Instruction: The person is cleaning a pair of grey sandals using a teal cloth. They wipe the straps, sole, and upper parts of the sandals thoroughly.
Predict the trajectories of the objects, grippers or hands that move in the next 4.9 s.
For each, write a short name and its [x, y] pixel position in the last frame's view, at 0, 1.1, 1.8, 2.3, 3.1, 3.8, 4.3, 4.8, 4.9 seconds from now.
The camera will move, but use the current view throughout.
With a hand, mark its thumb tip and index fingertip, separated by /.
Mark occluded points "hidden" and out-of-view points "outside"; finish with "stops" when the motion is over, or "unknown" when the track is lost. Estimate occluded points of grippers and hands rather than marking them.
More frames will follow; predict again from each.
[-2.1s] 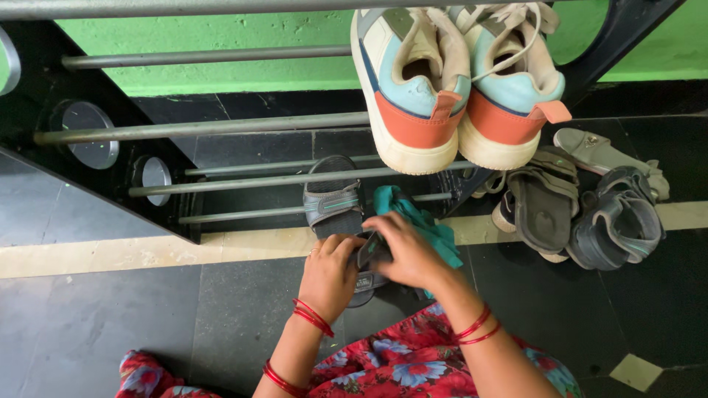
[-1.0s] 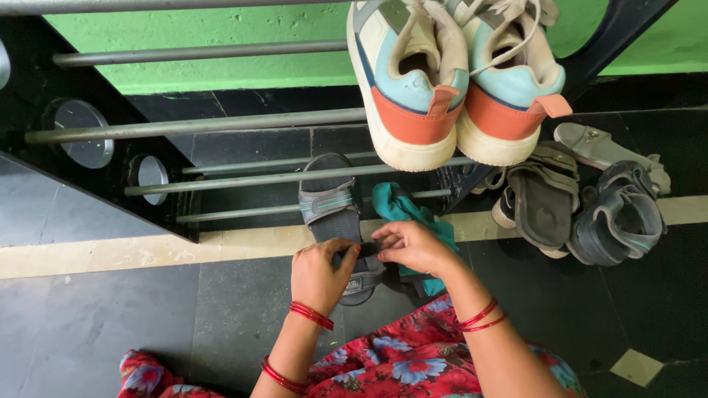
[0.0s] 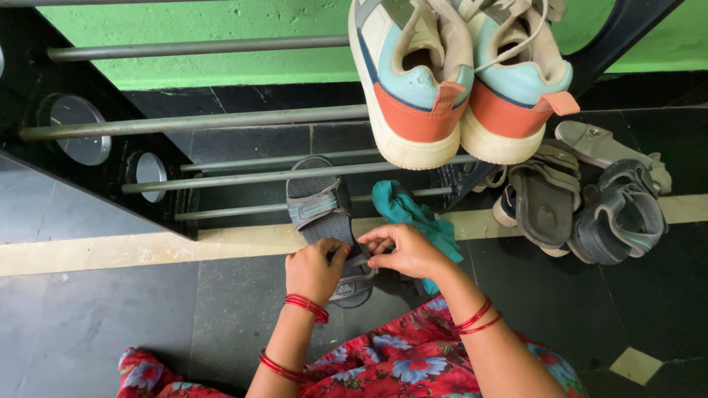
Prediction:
grey strap sandal: [329, 228] [321, 231] [314, 238] [313, 238] [313, 239] [306, 240] [309, 238] [316, 248] [321, 247]
left hand: [346, 248]/[344, 250] [343, 246]/[339, 249] [339, 241]/[336, 251] [347, 245]/[343, 249] [368, 267]/[357, 237] [360, 256]/[346, 236] [363, 258]/[342, 238] [334, 291]/[276, 254] [331, 287]/[285, 259]
right hand: [370, 266]/[361, 243] [360, 268]/[354, 245] [356, 260]/[350, 244] [355, 261]/[349, 247] [363, 245]/[364, 233] [378, 225]/[378, 217] [390, 207]/[390, 217] [364, 231]/[365, 233] [354, 244]/[352, 239]

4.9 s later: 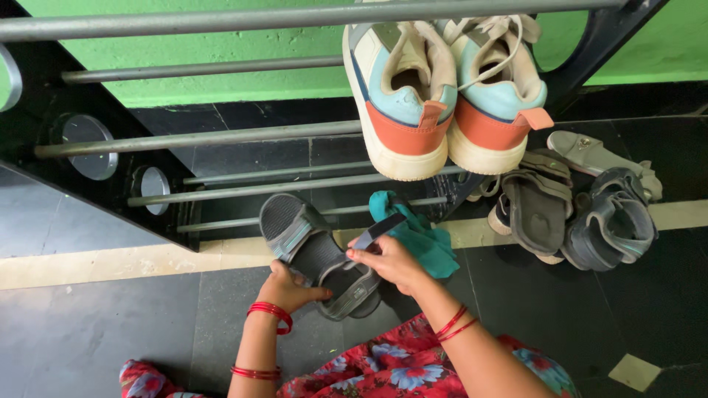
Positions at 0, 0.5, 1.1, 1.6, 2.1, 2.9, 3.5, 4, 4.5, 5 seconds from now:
grey strap sandal: [320, 255] [345, 227] [345, 225] [348, 229] [347, 227] [349, 225] [351, 228] [349, 231] [315, 237] [340, 243]
teal cloth: [419, 235] [419, 235] [419, 235] [419, 235] [419, 235] [419, 235] [419, 235] [413, 256] [354, 267] [366, 255]
left hand: [329, 295]/[285, 268] [348, 276]/[298, 221] [358, 283]/[342, 255] [357, 284]/[340, 253] [364, 274]/[350, 244] [354, 265]/[342, 236] [342, 299]/[319, 252] [353, 301]/[320, 251] [352, 285]/[300, 245] [347, 278]/[333, 246]
right hand: [351, 252]/[350, 248] [407, 204]/[388, 205] [364, 246]/[361, 237] [389, 234]/[380, 231] [410, 221]/[406, 214] [377, 306]/[382, 300] [369, 301]/[374, 288] [401, 226]/[419, 221] [363, 234]/[355, 237] [365, 228]/[369, 208]

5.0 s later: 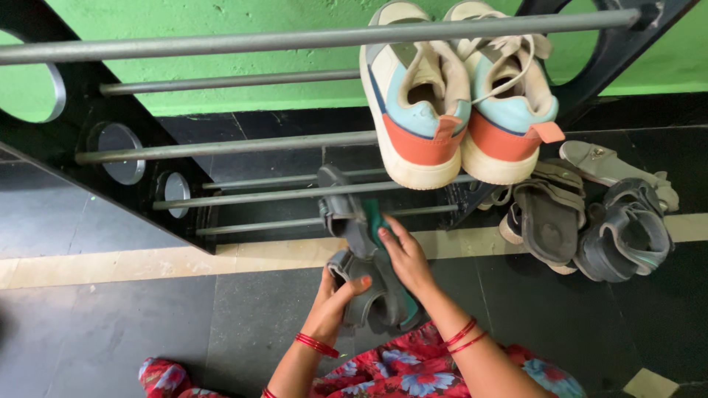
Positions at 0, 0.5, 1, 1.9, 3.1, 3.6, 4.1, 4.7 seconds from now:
grey strap sandal: [356, 245] [347, 248] [360, 247] [343, 227] [368, 216] [361, 225] [364, 227] [357, 214]
teal cloth: [389, 254] [373, 256] [393, 261] [391, 283] [371, 251] [376, 232] [397, 225] [366, 239]
left hand: [363, 279]/[348, 248] [337, 265]/[342, 234] [356, 273]/[350, 248] [295, 246]/[337, 232] [371, 280]/[329, 227] [370, 281]/[330, 226] [373, 278]/[336, 227] [362, 262]/[337, 236]
right hand: [380, 231]/[383, 212] [374, 243]/[373, 224] [385, 243]/[385, 225] [371, 246]/[377, 234] [364, 265]/[364, 238] [375, 245]/[367, 221] [399, 221]/[404, 200] [362, 258]/[362, 235]

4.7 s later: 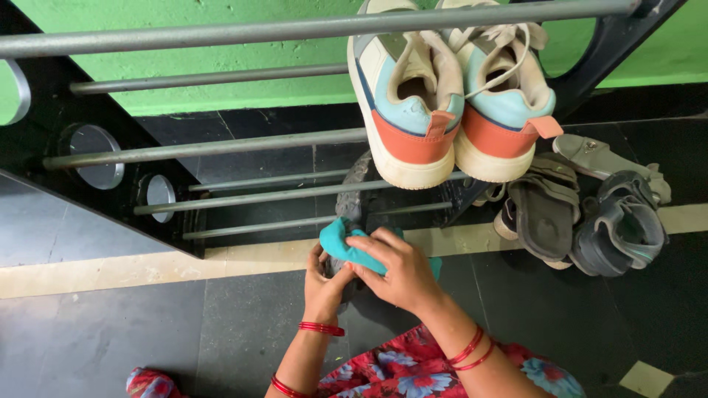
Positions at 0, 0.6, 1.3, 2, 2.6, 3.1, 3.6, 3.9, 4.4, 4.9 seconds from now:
grey strap sandal: [350, 216] [343, 225] [329, 215] [327, 217] [326, 217] [271, 210] [234, 206] [230, 211] stops
grey strap sandal: [619, 224] [619, 224] [619, 224] [619, 224] [619, 224] [619, 224] [619, 224] [619, 224] [619, 224] [624, 191]
teal cloth: [354, 248] [391, 253] [381, 256] [366, 273] [377, 262] [392, 251] [398, 253] [461, 260] [683, 236] [687, 255]
left hand: [355, 265]/[329, 238] [322, 253]/[341, 246] [302, 242]/[310, 230] [331, 254]/[299, 240] [332, 252]/[305, 236] [285, 247]/[250, 244] [253, 246]/[223, 264] [368, 260]/[355, 256] [580, 228]/[559, 205] [586, 206]/[568, 199]
right hand: [354, 262]/[353, 238] [390, 221]/[396, 211] [379, 224]/[385, 212] [371, 243]/[379, 237] [383, 228]/[392, 217] [395, 218]/[407, 206] [400, 220]/[416, 205] [451, 223]/[465, 205] outside outside

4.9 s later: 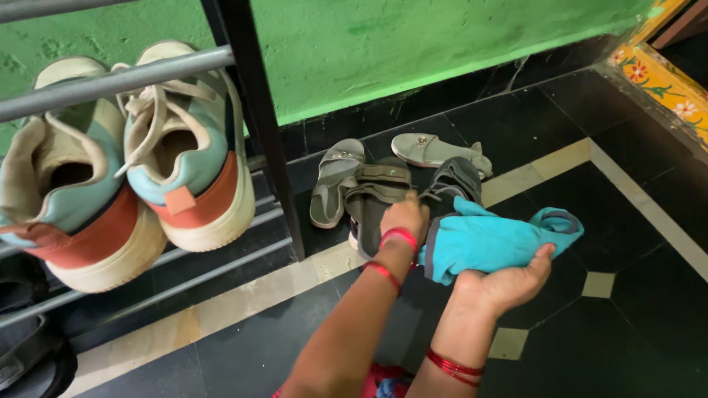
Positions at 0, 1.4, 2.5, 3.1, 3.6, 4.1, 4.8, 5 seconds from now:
grey strap sandal: [454, 186] [188, 318] [198, 315] [203, 318] [166, 319] [150, 317] [173, 322] [174, 319]
teal cloth: [492, 240] [249, 353] [251, 335] [239, 304] [199, 325] [223, 371] [244, 375] [247, 375]
left hand: [427, 207]/[415, 203] [147, 364]/[153, 346] [184, 339]/[189, 322] [188, 350]/[203, 340] [141, 351]/[173, 326] [158, 345]/[200, 321] [202, 343]/[181, 322] [206, 339]/[187, 318]
right hand: [555, 252]/[542, 230] [219, 340]/[222, 307] [233, 301]/[260, 272] [235, 276]/[250, 245] [191, 322]/[205, 292] [176, 390]/[176, 332] [214, 361]/[243, 333] [219, 367]/[245, 337]

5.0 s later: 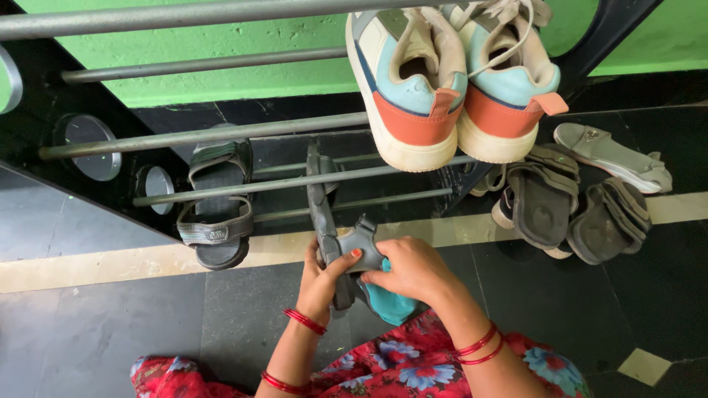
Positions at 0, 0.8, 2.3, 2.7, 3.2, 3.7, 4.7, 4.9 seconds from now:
grey strap sandal: [335, 228] [349, 214] [387, 228] [377, 237] [368, 253] [368, 242] [314, 207] [314, 224]
teal cloth: [388, 296] [399, 253] [409, 262] [413, 245] [394, 262] [414, 253] [339, 250] [365, 244]
left hand: [354, 255]/[325, 235] [365, 269]/[317, 227] [363, 300]/[332, 240] [362, 294]/[341, 227] [340, 274]/[351, 229] [346, 282]/[336, 219] [333, 250]/[289, 222] [315, 240]/[300, 230]
right hand: [365, 282]/[388, 263] [347, 253]/[347, 222] [346, 250]/[346, 229] [413, 199]/[422, 184] [388, 215]/[392, 201] [423, 201]/[430, 198] [342, 248]/[346, 230] [376, 218]/[377, 208]

